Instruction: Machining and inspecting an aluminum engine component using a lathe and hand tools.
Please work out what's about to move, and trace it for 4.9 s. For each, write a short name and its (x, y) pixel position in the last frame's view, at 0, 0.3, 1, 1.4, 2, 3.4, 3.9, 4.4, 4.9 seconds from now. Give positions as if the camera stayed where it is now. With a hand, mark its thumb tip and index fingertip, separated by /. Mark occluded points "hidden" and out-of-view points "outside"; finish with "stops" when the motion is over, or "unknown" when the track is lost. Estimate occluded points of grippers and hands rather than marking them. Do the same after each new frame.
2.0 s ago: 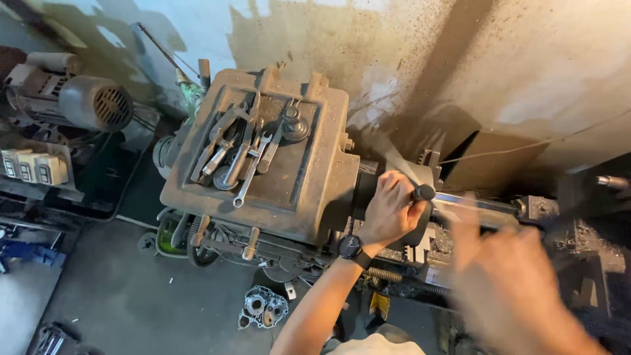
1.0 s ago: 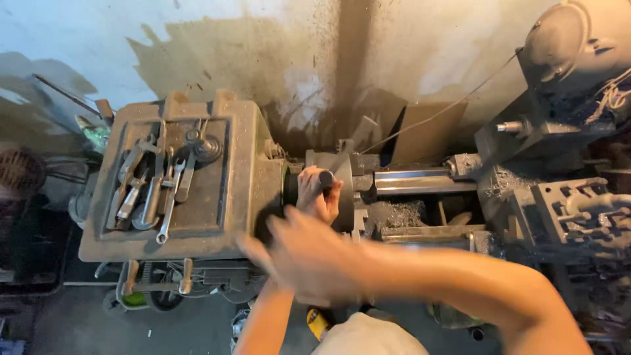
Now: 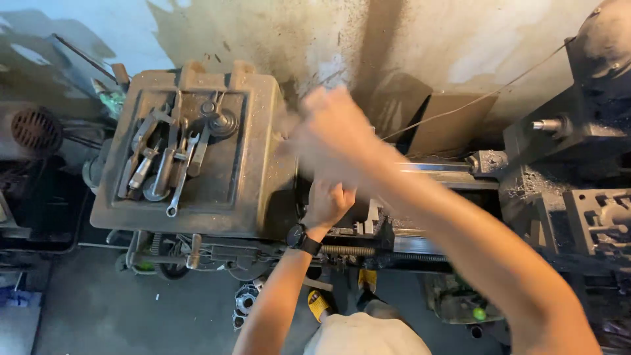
right hand: (317, 179)/(295, 131) (328, 234)/(304, 192) (359, 136)/(368, 94) (326, 152)/(311, 115) (374, 183)/(389, 120) (387, 220)/(381, 164) (352, 225)/(337, 176) (340, 222)/(333, 190) (313, 220)/(321, 179)

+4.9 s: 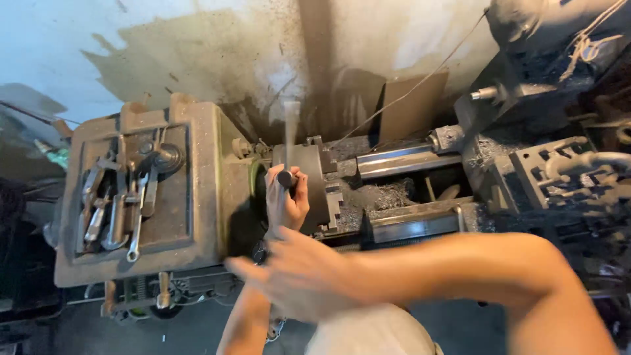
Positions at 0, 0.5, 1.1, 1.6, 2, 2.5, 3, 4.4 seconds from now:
right hand: (265, 236)/(266, 195) (249, 242)/(231, 216) (267, 168)/(261, 150) (247, 152)/(251, 134) (259, 208)/(221, 177) (266, 205)/(250, 172) (238, 149)/(248, 131) (248, 197)/(244, 164)

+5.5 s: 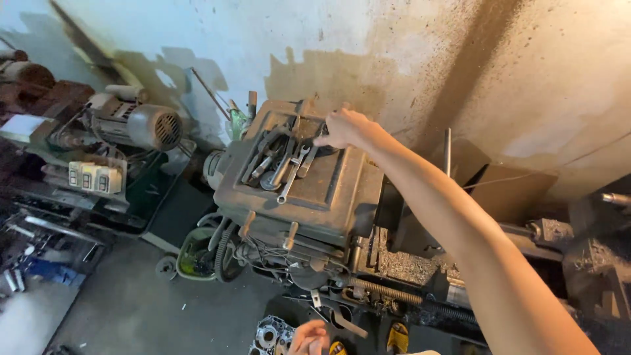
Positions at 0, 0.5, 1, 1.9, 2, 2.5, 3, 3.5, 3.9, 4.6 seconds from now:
T-handle steel chuck key: (447, 182) (447, 182) (447, 182) (447, 182) (447, 182) (440, 195) (457, 165) (456, 146) (458, 218) (449, 188)
round steel mandrel with nut: (326, 136) (395, 193) (505, 319) (461, 235) (444, 232) (438, 227) (446, 227) (442, 227) (445, 229) (450, 226)
left hand: (318, 335)/(322, 325) (383, 320)/(384, 315) (529, 337)/(516, 295) (466, 290)/(463, 286) (428, 282)/(428, 280) (425, 251)/(413, 228) (483, 214)/(530, 154) (461, 226)/(500, 159) (499, 182)/(533, 142) (461, 232)/(470, 199)
right hand: (317, 142)/(339, 127) (403, 206)/(400, 178) (536, 327)/(504, 307) (481, 239)/(472, 229) (464, 236)/(456, 228) (454, 228)/(449, 222) (455, 227)/(450, 221) (455, 230)/(451, 221) (456, 229)/(452, 221) (461, 229)/(459, 219)

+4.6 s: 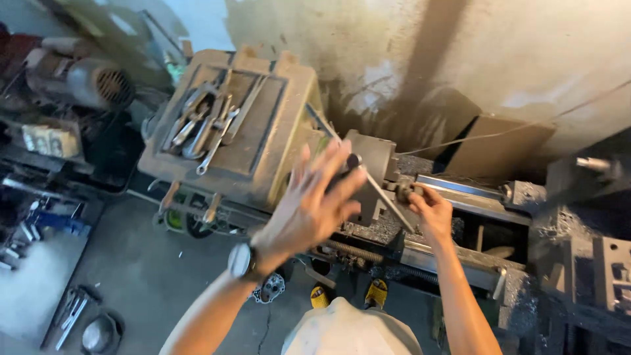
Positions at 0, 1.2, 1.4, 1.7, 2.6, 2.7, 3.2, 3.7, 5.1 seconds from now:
T-handle steel chuck key: (354, 162) (342, 168) stops
round steel mandrel with nut: (404, 191) (315, 296) (311, 324) outside (257, 354) (261, 345) (268, 339) (271, 328) (283, 316)
left hand: (358, 213)/(363, 178) (302, 305)/(307, 286) (297, 333)/(301, 312) outside (233, 350)/(232, 347) (237, 330)/(237, 329) (241, 299)/(239, 299) (236, 300)/(238, 300) (246, 293)/(247, 287)
right hand: (412, 196)/(413, 185) (326, 313)/(331, 291) (326, 342)/(332, 310) outside outside/(259, 347) (256, 352)/(263, 337) (263, 344)/(270, 329) (267, 334)/(273, 321) (277, 320)/(285, 310)

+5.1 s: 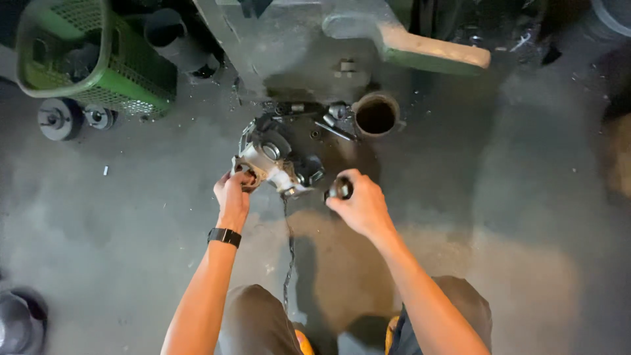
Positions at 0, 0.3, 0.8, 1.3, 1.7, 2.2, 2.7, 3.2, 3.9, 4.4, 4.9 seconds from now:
round steel mandrel with nut: (340, 189) (360, 209) hidden hidden hidden hidden hidden hidden hidden hidden hidden
aluminum engine crankcase half: (277, 158) (254, 200) hidden hidden hidden hidden hidden hidden hidden hidden hidden
left hand: (243, 175)/(242, 166) (212, 231)/(215, 212) unknown
right hand: (330, 199)/(342, 176) (346, 223)/(361, 198) unknown

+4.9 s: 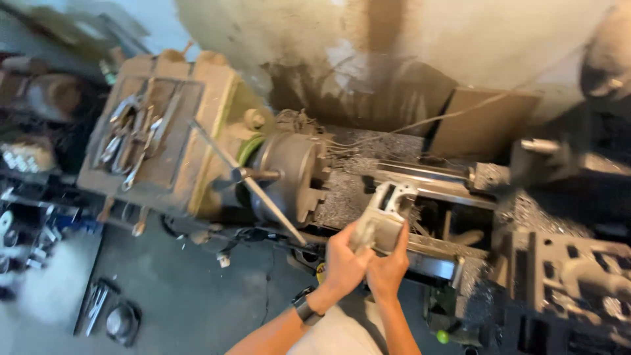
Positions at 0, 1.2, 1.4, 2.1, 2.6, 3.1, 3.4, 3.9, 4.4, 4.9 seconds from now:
round steel mandrel with nut: (409, 210) (373, 214) (362, 207) (327, 181) (329, 189) (330, 185) (328, 186) hidden hidden hidden
aluminum engine crankcase half: (385, 219) (365, 216) (367, 226) (348, 193) (349, 195) (354, 197) (351, 200) (339, 193) (346, 190) (341, 187)
right hand: (365, 243)/(405, 219) (355, 225)/(362, 207) (357, 227)/(374, 215) (317, 214)/(349, 188) (326, 216)/(346, 200) (339, 215)/(349, 206) (346, 216)/(351, 210) (322, 212)/(336, 199) (330, 216)/(342, 201) (319, 215)/(332, 202)

